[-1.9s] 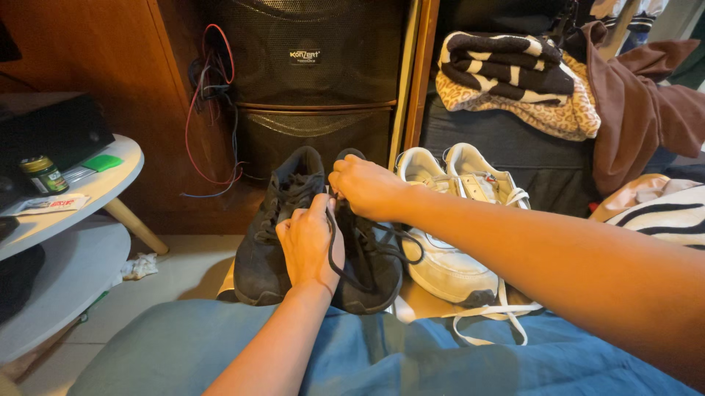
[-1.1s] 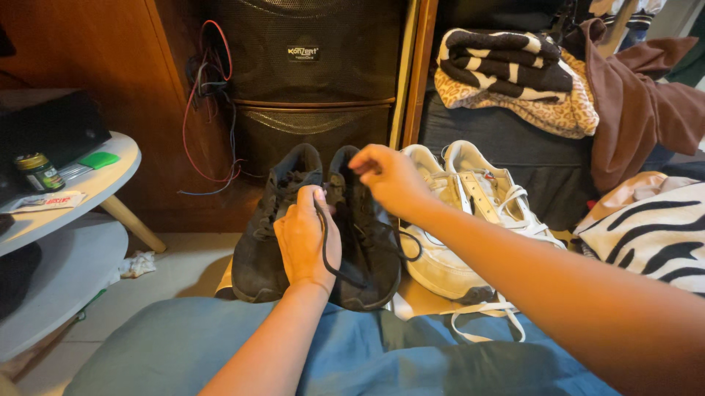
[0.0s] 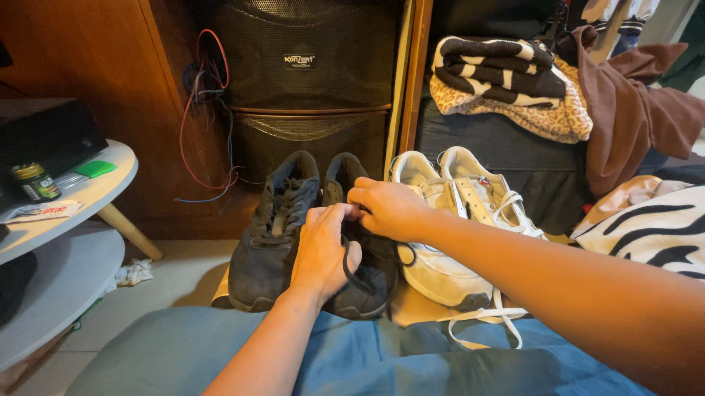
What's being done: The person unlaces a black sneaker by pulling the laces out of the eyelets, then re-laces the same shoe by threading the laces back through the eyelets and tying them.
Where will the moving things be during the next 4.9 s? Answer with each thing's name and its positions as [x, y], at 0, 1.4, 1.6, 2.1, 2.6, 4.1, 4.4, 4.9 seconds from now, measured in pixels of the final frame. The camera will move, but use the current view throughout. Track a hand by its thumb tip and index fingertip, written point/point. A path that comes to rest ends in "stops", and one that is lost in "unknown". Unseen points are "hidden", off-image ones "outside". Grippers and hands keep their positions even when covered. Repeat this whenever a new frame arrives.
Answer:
right hand: [406, 144]/[383, 117] [397, 172]/[383, 148] [393, 180]/[378, 161] [398, 178]/[382, 160] [399, 183]/[386, 160] [391, 154]/[376, 139] [386, 156]/[373, 142] [388, 154]/[379, 139]

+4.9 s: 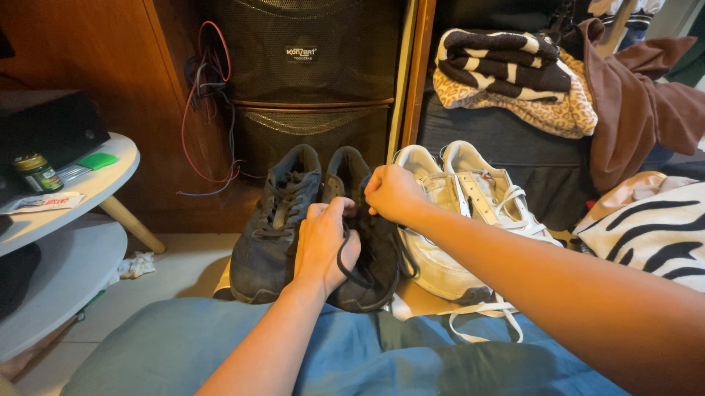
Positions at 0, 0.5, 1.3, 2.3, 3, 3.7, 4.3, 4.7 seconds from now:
black shoelace: [361, 234] [361, 235] [364, 235] [364, 237] [338, 239] [350, 236] stops
left hand: [336, 203]/[342, 187] [336, 205]/[339, 188] [334, 203]/[341, 187] [334, 186]/[348, 167] [320, 183]/[327, 161] [338, 196]/[337, 178] [325, 197]/[332, 178] [329, 192]/[334, 175]
right hand: [391, 147]/[382, 130] [392, 162]/[378, 145] [398, 162]/[383, 143] [431, 150]/[402, 127] [381, 147]/[366, 121] [378, 150]/[368, 127] [390, 138]/[364, 114] [392, 145]/[370, 122]

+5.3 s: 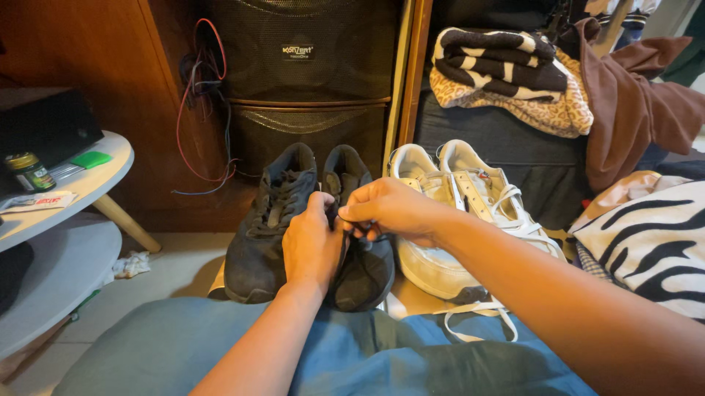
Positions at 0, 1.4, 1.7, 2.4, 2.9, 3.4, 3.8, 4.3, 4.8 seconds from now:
black shoelace: [349, 242] [348, 230] [345, 235] [344, 236] [342, 240] [334, 275] [349, 258] [357, 255] [361, 252]
left hand: [326, 201]/[325, 184] [317, 194]/[326, 176] [325, 193]/[331, 176] [325, 202]/[327, 188] [320, 200]/[319, 187] [323, 195]/[332, 181] [327, 203]/[333, 190] [331, 195]/[334, 180] [336, 201]/[340, 185]
right hand: [397, 141]/[383, 112] [387, 121]/[384, 96] [361, 139]/[352, 116] [355, 121]/[353, 102] [327, 67]/[342, 42] [362, 135]/[351, 105] [426, 166]/[411, 147] [395, 169]/[382, 152] [424, 163]/[405, 143]

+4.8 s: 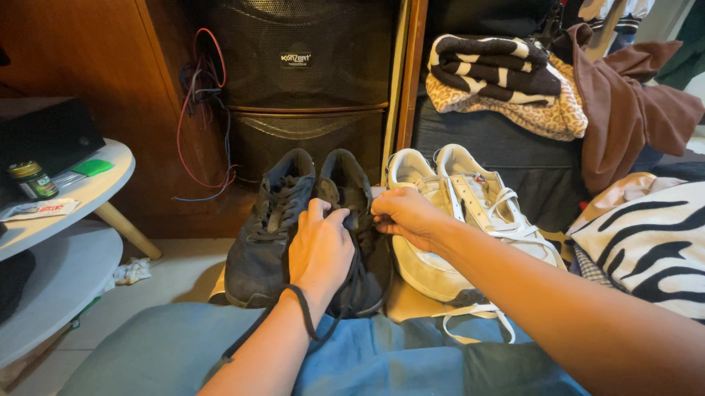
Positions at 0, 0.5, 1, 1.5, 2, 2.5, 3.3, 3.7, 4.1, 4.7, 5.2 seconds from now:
black shoelace: [356, 255] [355, 253] [356, 250] [355, 246] [357, 247] [353, 247] [356, 243] [358, 243] [358, 239] [358, 244] [357, 248]
right hand: [417, 166]/[398, 146] [409, 169]/[391, 151] [398, 172]/[382, 154] [411, 171]/[398, 152] [401, 174]/[385, 158] [404, 174]/[385, 158] [418, 175]/[404, 152] [417, 188]/[400, 167] [399, 159]/[386, 143] [412, 186]/[409, 163] [400, 185]/[394, 167]

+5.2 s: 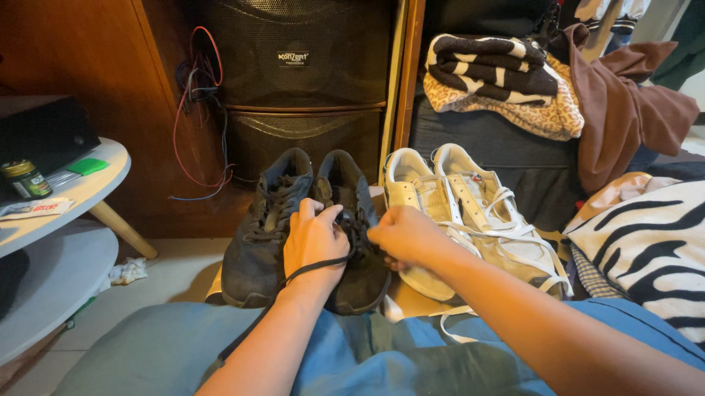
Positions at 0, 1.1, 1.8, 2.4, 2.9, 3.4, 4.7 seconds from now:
right hand: [398, 184]/[391, 166] [409, 182]/[395, 160] [410, 182]/[405, 161] [420, 149]/[402, 127] [409, 158]/[401, 136] [431, 145]/[397, 121] [392, 162]/[376, 143]

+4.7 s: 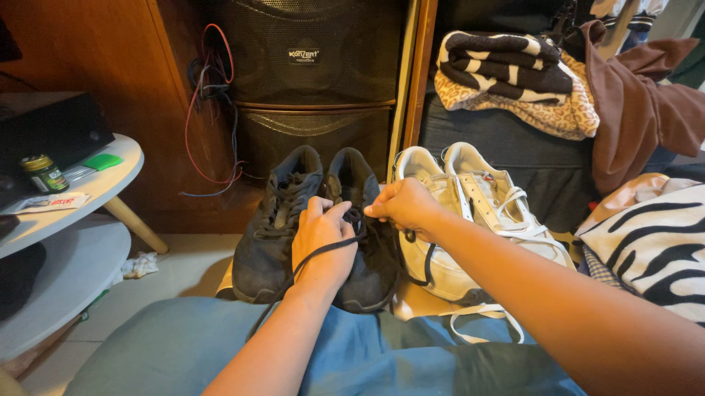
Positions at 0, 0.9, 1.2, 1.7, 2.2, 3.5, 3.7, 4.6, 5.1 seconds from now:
black shoelace: [363, 233] [366, 239] [366, 228] [418, 267] [404, 275] [398, 282] stops
left hand: [333, 202]/[336, 189] [333, 197]/[336, 178] [340, 198]/[347, 178] [389, 192]/[379, 167] [296, 201]/[300, 181] [316, 191]/[325, 170] [314, 190]/[324, 168] [320, 206]/[328, 188] [332, 212]/[330, 194]
right hand: [401, 158]/[386, 139] [430, 151]/[409, 123] [440, 144]/[406, 111] [434, 142]/[418, 115] [403, 158]/[396, 134] [365, 152]/[345, 129] [370, 153]/[361, 130] [391, 149]/[366, 124] [389, 148]/[366, 125]

